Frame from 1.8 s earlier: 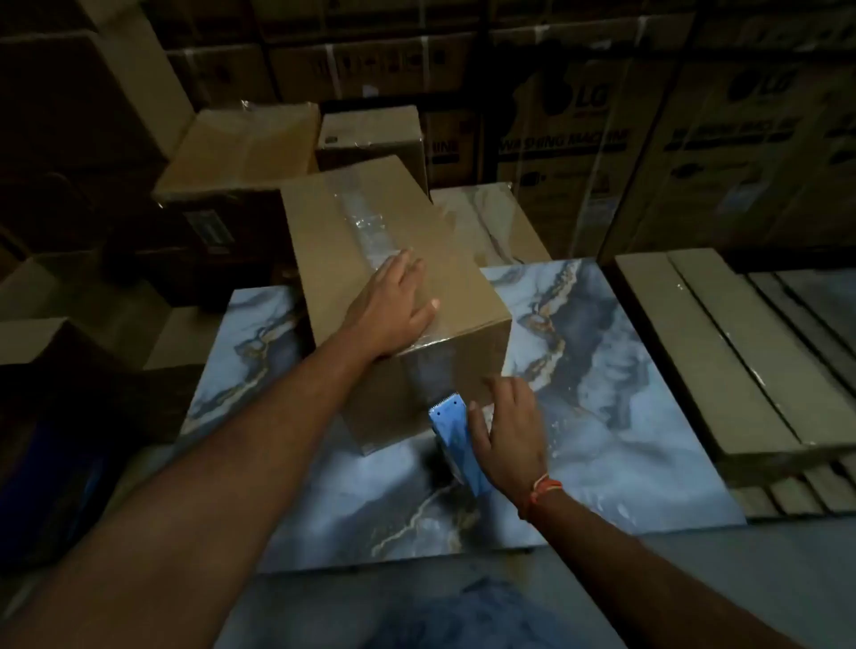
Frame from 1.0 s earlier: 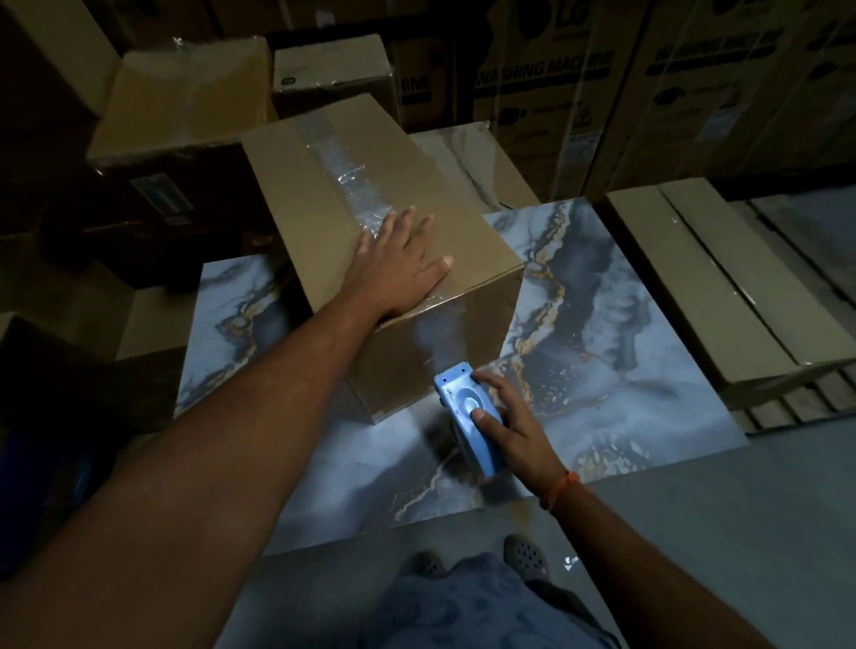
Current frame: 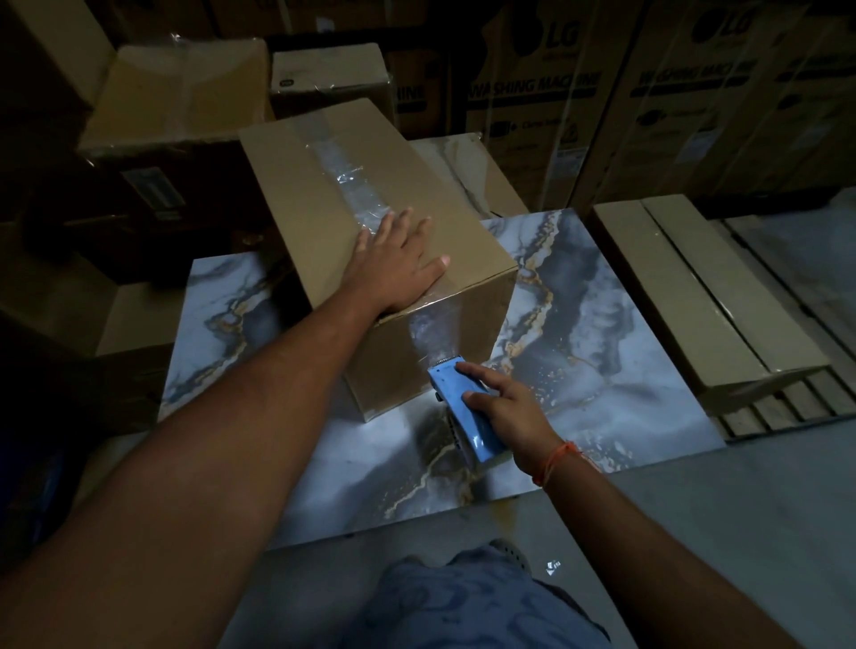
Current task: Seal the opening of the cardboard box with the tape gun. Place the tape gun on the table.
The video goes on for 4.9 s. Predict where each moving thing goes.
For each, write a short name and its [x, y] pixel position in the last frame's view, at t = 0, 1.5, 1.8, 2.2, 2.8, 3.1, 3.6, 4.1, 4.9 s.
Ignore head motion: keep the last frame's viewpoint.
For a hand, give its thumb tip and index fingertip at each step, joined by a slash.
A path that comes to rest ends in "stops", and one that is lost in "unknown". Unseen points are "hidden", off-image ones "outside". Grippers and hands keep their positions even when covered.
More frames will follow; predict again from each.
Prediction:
blue tape gun: [467, 411] [542, 395] [540, 395] [539, 396] [532, 360] [552, 336] [551, 335] [530, 331] [538, 346]
tall taped cardboard box: [377, 248] [380, 245] [372, 236] [361, 234] [369, 229] stops
left hand: [442, 254]/[424, 214] [449, 311]/[467, 267] [410, 366]/[441, 335] [390, 385]/[419, 356] [532, 368]/[528, 337] [570, 339]/[571, 316] [548, 346]/[539, 319] [521, 340]/[527, 316] [527, 350]/[536, 334]
right hand: [467, 394]/[457, 365] [532, 425]/[527, 372] [530, 435]/[528, 385] [521, 422]/[533, 377] [526, 396]/[564, 339] [560, 379]/[563, 326] [615, 314]/[603, 286] [567, 320]/[547, 300] [574, 331]/[556, 319]

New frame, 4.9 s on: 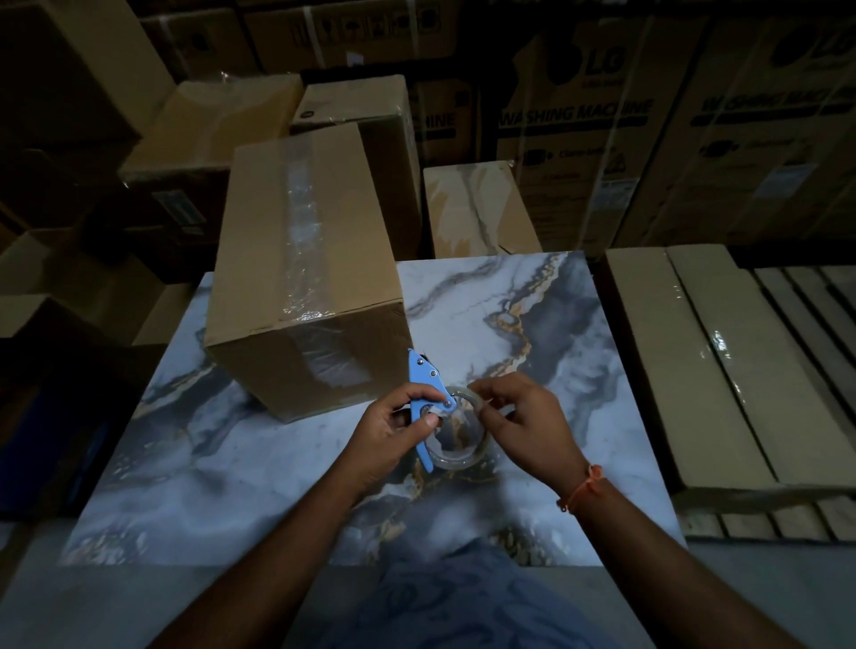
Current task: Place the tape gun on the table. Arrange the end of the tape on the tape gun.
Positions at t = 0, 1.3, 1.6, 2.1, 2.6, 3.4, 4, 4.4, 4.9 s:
blue tape gun: [441, 415] [478, 442] [475, 439] [475, 456] [458, 450] [459, 437] [509, 449] [503, 451] [498, 452]
left hand: [432, 417]/[442, 401] [473, 446]/[489, 430] [474, 445]/[490, 429] [474, 477]/[496, 454] [448, 473]/[477, 461] [445, 454]/[482, 460] [527, 473]/[544, 468] [543, 440]/[548, 430] [549, 401]/[557, 392]
right hand: [481, 405]/[470, 387] [500, 379]/[505, 382] [510, 389]/[500, 389] [515, 401]/[513, 400] [560, 377]/[558, 375] [618, 421]/[615, 416] [652, 438]/[649, 431] [649, 431]/[645, 424] [635, 413]/[643, 388]

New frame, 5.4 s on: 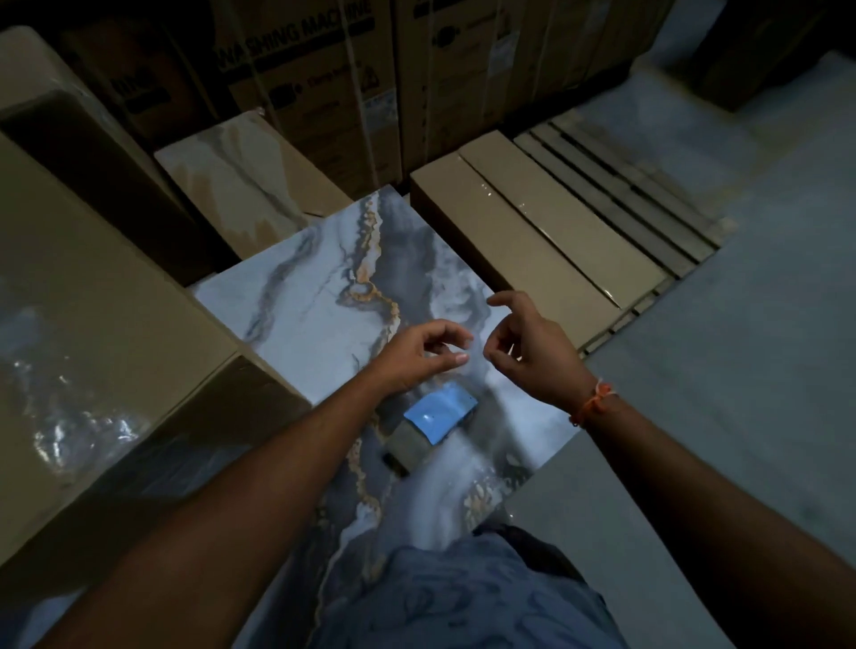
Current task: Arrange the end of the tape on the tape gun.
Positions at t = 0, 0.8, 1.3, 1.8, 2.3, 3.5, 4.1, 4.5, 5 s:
left hand: [462, 356]/[464, 342] [458, 353]/[459, 358] [449, 363]/[449, 343] [447, 377]/[455, 365] [443, 378]/[450, 367] [436, 386]/[437, 381] [429, 377]/[436, 375] [435, 392]/[440, 400] [436, 404]/[437, 405]
right hand: [490, 349]/[490, 304] [474, 376]/[500, 354] [480, 382]/[498, 374] [481, 382]/[482, 374] [471, 392]/[475, 374] [462, 400]/[462, 394] [457, 418]/[457, 413] [443, 425]/[442, 416] [440, 429]/[437, 423]

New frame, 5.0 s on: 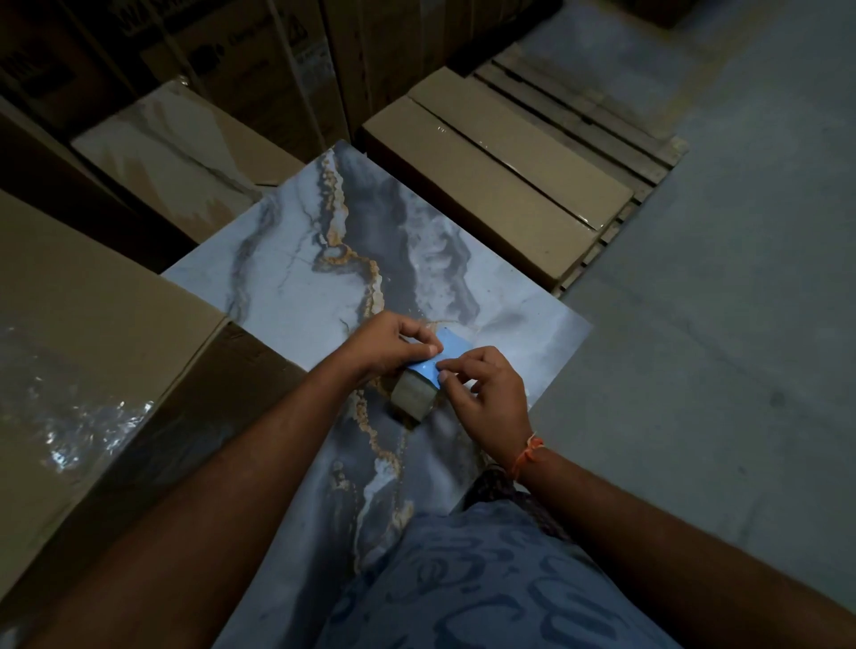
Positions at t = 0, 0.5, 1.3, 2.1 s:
blue tape gun: [427, 372] [432, 377] [440, 345] [415, 313]
left hand: [436, 350]/[436, 351] [438, 357]/[443, 350] [441, 334]/[444, 321] [426, 341]/[436, 338]
right hand: [445, 371]/[440, 366] [459, 359]/[456, 354] [456, 347]/[455, 335] [474, 374]/[470, 355]

